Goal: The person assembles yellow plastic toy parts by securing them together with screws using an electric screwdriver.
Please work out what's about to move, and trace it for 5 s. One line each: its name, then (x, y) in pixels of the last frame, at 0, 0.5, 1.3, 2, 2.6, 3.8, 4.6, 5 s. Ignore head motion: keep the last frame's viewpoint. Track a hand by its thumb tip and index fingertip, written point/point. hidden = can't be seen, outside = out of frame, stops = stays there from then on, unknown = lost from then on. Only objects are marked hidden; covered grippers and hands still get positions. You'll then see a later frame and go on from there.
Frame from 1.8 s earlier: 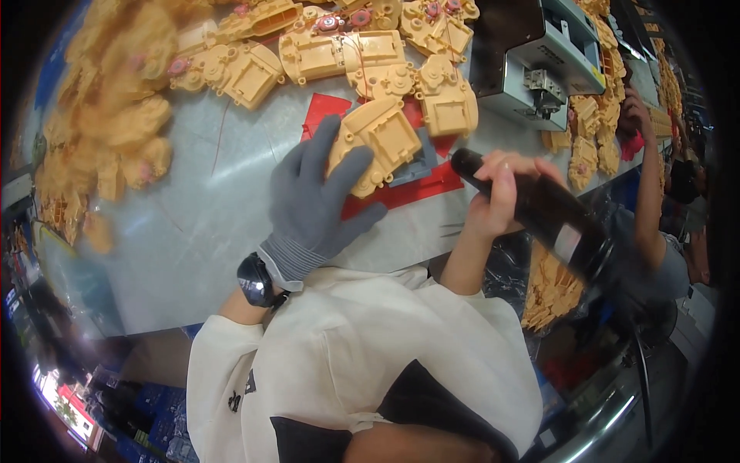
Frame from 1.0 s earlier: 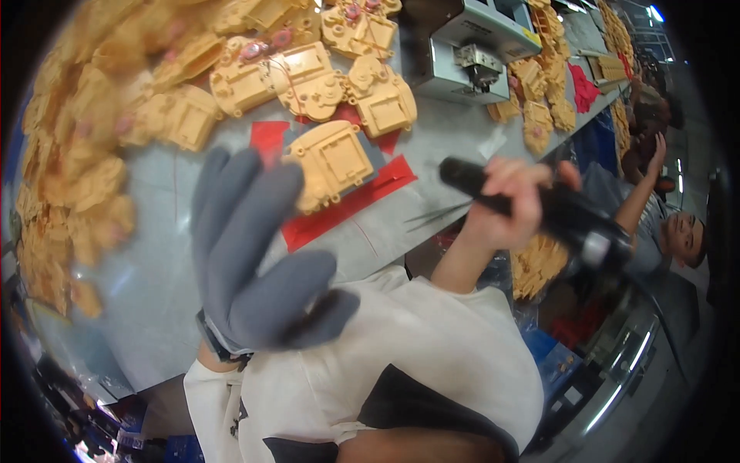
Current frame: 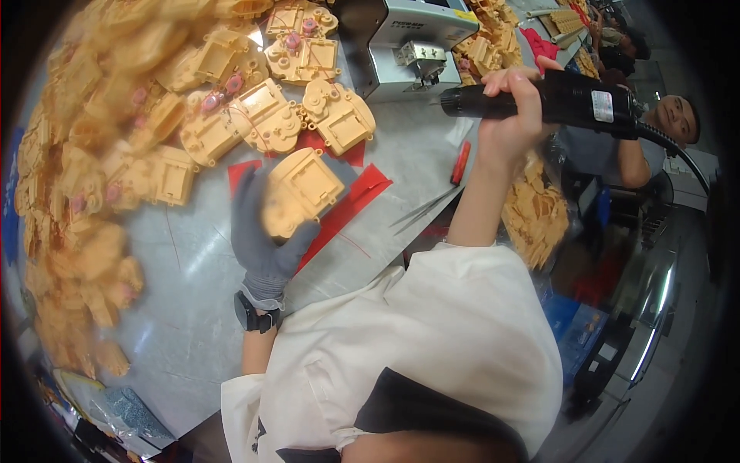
black electric screwdriver: (546, 101) (559, 94) (527, 54) (575, 106) (286, 168) (331, 124) stops
metal tweezers: (427, 208) (427, 208) (427, 208) (427, 208) (427, 208) (438, 111) (417, 90) (422, 96)
left hand: (313, 221)/(263, 176) (310, 220)/(259, 175) (300, 218)/(252, 173) (296, 218)/(248, 175) (273, 233)/(235, 175) (276, 227)/(229, 177) (280, 227)/(230, 177) (284, 223)/(233, 175)
right hand: (516, 75)/(538, 57) (521, 59)/(547, 48) (525, 30)/(555, 31) (576, 69)/(594, 72) (287, 218)/(290, 159) (435, 132)/(442, 123) (407, 107)/(415, 106) (410, 110)/(417, 110)

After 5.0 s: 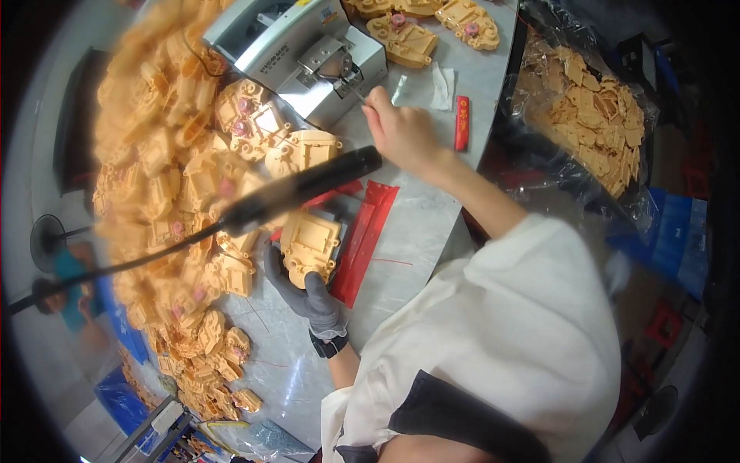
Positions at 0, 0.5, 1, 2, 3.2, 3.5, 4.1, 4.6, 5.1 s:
black electric screwdriver: (301, 189) (301, 189) (301, 189) outside (292, 27) (311, 11) (444, 14) (310, 223) (280, 274)
metal tweezers: (361, 97) (367, 111) (406, 128) (407, 157) (407, 157) (407, 157) (407, 157) hidden hidden
yellow plastic toy housing: (310, 247) (306, 251) (308, 248) (311, 247) (293, 259) (293, 259) (308, 248) (298, 256) (296, 263)
left hand: (308, 278)/(268, 251) (307, 277)/(265, 252) (311, 277)/(268, 250) (313, 271)/(279, 250) (447, 256)/(438, 227) (342, 267)/(281, 252) (347, 259)/(287, 254) (348, 271)/(298, 265) (351, 269)/(293, 263)
right hand: (365, 115)/(372, 110) (378, 124)/(386, 117) (418, 144)/(427, 137) outside (249, 24)/outside (285, 1)/outside (416, 11)/outside (336, 178)/(242, 133) (301, 253)/(237, 228)

